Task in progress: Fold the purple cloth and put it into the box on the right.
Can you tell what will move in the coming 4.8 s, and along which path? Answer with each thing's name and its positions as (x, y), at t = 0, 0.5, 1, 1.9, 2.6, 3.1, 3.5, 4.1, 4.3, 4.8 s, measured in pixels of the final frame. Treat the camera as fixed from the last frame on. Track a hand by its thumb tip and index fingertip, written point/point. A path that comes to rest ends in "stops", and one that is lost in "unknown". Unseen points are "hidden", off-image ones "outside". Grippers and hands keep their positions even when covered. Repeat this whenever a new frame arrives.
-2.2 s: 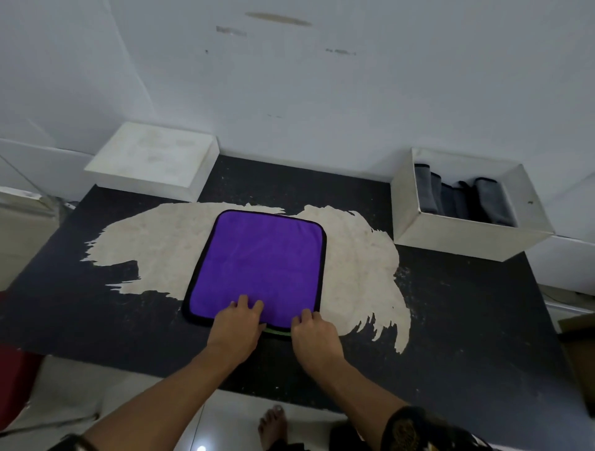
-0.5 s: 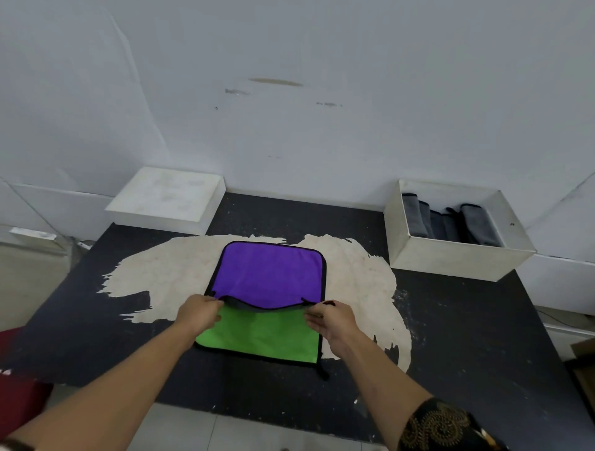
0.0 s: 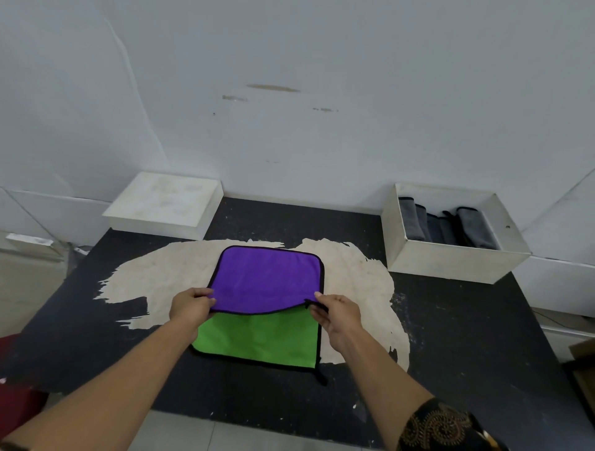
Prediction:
purple cloth with grey back: (266, 280) (265, 279) (280, 262) (413, 313) (409, 348) (410, 350) (409, 348) (414, 337) (416, 328) (409, 321)
left hand: (211, 306)/(213, 297) (209, 285)/(213, 280) (229, 239)/(227, 242) (343, 311)/(354, 293) (350, 397)/(348, 375) (351, 433)/(368, 414) (338, 447)/(353, 414) (344, 374)/(346, 368) (349, 336)/(350, 333) (355, 308)/(353, 313)
right hand: (313, 297)/(323, 300) (312, 293)/(309, 290) (348, 276)/(338, 253) (498, 368)/(490, 343) (480, 411)/(483, 395) (455, 437)/(448, 414) (462, 432)/(453, 414) (479, 387)/(475, 379) (482, 346)/(480, 342) (466, 312)/(466, 315)

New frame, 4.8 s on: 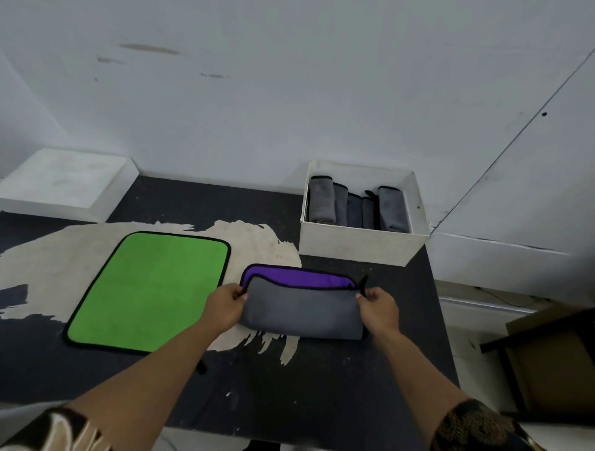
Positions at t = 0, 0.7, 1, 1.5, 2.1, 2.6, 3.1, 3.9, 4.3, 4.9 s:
purple cloth with grey back: (302, 305) (297, 298) (297, 297) (297, 295) (304, 302) (304, 302) (304, 305) (322, 334) (308, 323) (298, 328)
left hand: (244, 293)/(243, 298) (240, 276)/(240, 283) (240, 272)/(239, 277) (251, 299)/(229, 284) (283, 302)/(274, 276) (272, 314)/(258, 285) (254, 308)/(243, 297) (341, 280)/(349, 301) (288, 313)/(291, 308) (265, 330)/(266, 317)
right hand: (360, 295)/(360, 299) (355, 289)/(354, 288) (356, 288)/(356, 288) (353, 306)/(366, 302) (308, 309)/(319, 290) (328, 320)/(348, 296) (356, 317)/(369, 322) (344, 311)/(342, 299) (319, 360)/(324, 334) (326, 360)/(324, 342)

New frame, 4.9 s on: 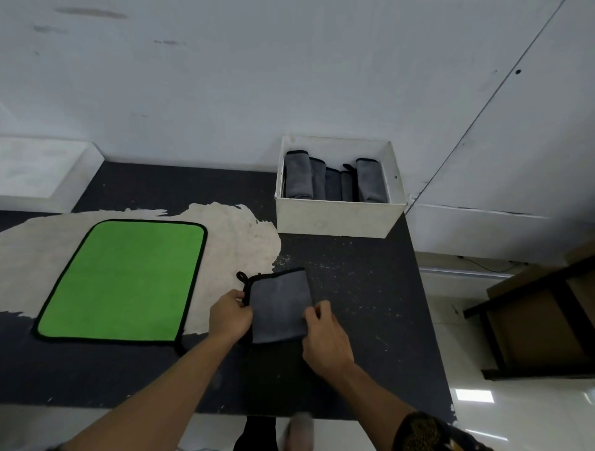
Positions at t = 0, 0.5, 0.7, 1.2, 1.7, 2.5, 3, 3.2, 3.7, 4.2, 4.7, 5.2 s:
purple cloth with grey back: (278, 306) (277, 303) (277, 303) (277, 303) (279, 306) (311, 301) (309, 294) (306, 292) (304, 293) (292, 293) (288, 295) (286, 295)
left hand: (246, 311)/(246, 298) (260, 304)/(255, 275) (269, 320)/(262, 295) (271, 325)/(253, 289) (252, 313)/(242, 297) (284, 322)/(294, 287) (324, 279)/(317, 278) (337, 272)/(322, 281) (297, 286)/(298, 283) (271, 287)/(276, 293) (269, 290)/(267, 293) (282, 303)/(272, 317)
right hand: (308, 334)/(305, 318) (281, 308)/(287, 282) (274, 320)/(278, 286) (284, 326)/(307, 286) (299, 310)/(316, 298) (330, 309)/(337, 306) (325, 302)/(330, 284) (313, 304)/(316, 280) (310, 329)/(308, 313) (297, 330)/(287, 317) (299, 311)/(299, 309) (290, 312)/(305, 299)

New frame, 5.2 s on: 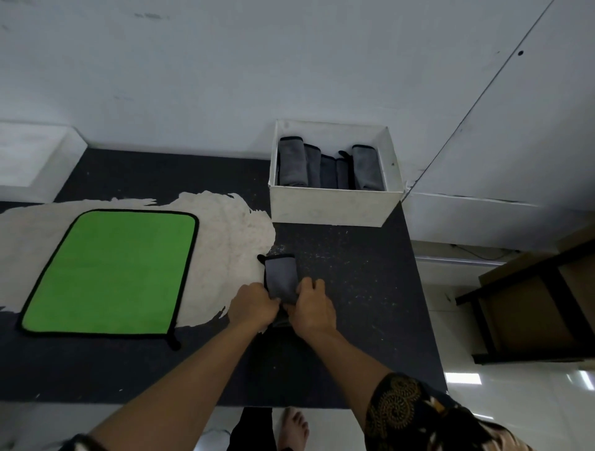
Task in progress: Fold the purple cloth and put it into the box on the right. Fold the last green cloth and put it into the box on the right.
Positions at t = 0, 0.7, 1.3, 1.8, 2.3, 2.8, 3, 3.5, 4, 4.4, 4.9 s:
purple cloth with grey back: (281, 285) (274, 269) (265, 242) (280, 218) (327, 152) (338, 162) (337, 169) (337, 170) (331, 170) stops
left hand: (277, 294)/(267, 308) (269, 262)/(266, 278) (253, 229)/(241, 248) (274, 194)/(270, 176) (315, 151)/(319, 154) (331, 163)/(328, 158) (331, 176)/(329, 176) (323, 167)/(320, 160) (234, 198)/(230, 163) (80, 290)/(82, 249) (18, 387)/(63, 338)
right hand: (286, 302)/(300, 290) (268, 289)/(269, 279) (285, 215)/(277, 218) (301, 188)/(290, 197) (341, 145)/(346, 133) (355, 160)/(350, 157) (349, 175)/(349, 173) (341, 186)/(341, 168) (254, 191)/(267, 166) (147, 284)/(147, 250) (140, 337)/(138, 302)

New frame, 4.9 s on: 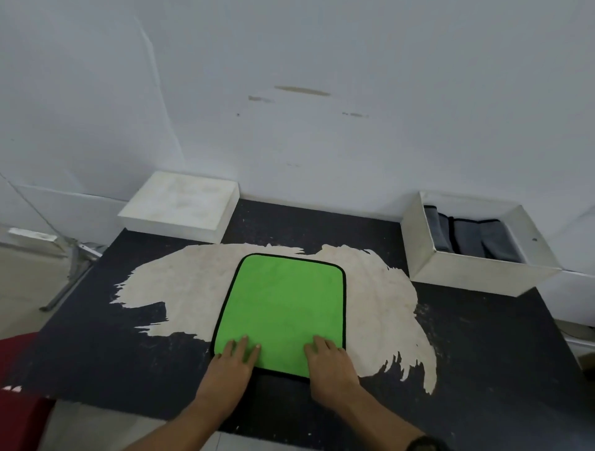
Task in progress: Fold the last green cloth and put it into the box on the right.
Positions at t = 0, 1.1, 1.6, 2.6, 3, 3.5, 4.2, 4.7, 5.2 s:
green cloth with grey back: (283, 312) (302, 275) (308, 334) (315, 316) (314, 307) (313, 305) stops
left hand: (212, 416)/(238, 372) (245, 267)/(250, 265) (232, 398)/(243, 392) (259, 314)/(257, 324) (265, 275)/(265, 281) (268, 271)/(264, 276) (264, 312)/(260, 275) (309, 312)/(303, 288) (274, 306)/(264, 282)
right hand: (322, 382)/(312, 346) (368, 286)/(364, 274) (363, 394)/(361, 379) (379, 339)/(382, 337) (374, 297)/(375, 297) (372, 287)/(373, 289) (368, 330)/(377, 308) (311, 311)/(318, 287) (349, 310)/(362, 294)

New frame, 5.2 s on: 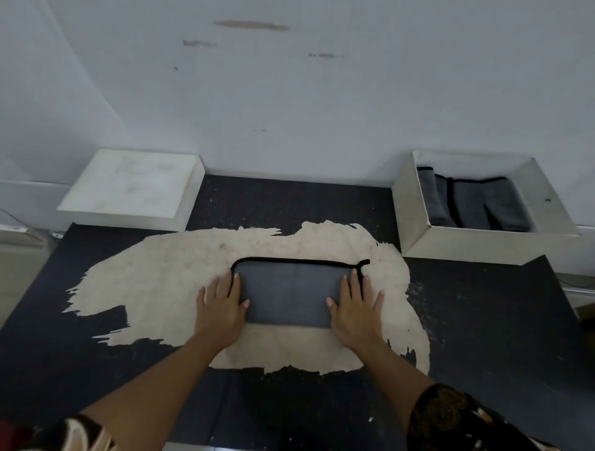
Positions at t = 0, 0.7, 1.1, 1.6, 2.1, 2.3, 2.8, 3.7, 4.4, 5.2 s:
green cloth with grey back: (290, 293) (290, 292) (293, 291) (307, 312) (277, 309) (283, 307) (270, 313) stops
left hand: (247, 299)/(235, 273) (239, 296)/(224, 268) (233, 294)/(224, 300) (244, 326)/(237, 321) (303, 285)/(302, 292) (271, 292)/(274, 288) (238, 324)/(238, 306) (236, 319)/(234, 294) (272, 321)/(270, 285) (269, 334)/(258, 289)
right hand: (332, 297)/(347, 276) (339, 294)/(358, 274) (347, 296)/(357, 303) (376, 322)/(374, 317) (297, 325)/(293, 312) (295, 343)/(302, 314) (300, 350)/(297, 327) (308, 361)/(305, 352) (272, 320)/(276, 287) (271, 324)/(285, 287)

